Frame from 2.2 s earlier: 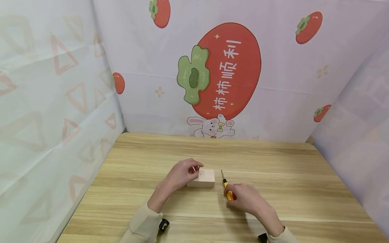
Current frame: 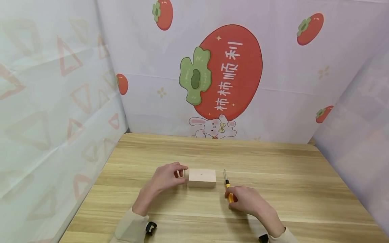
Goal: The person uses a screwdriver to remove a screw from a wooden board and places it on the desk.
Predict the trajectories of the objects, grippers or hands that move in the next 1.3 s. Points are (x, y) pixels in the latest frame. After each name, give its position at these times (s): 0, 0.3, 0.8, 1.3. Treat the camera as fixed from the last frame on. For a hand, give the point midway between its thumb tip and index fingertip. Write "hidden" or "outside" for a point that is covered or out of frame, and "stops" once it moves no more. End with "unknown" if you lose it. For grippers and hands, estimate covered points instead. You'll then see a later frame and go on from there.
small silver screw: (184, 173) (181, 175) (182, 185) (181, 189)
left hand: (187, 176) (183, 178) (183, 188) (184, 192)

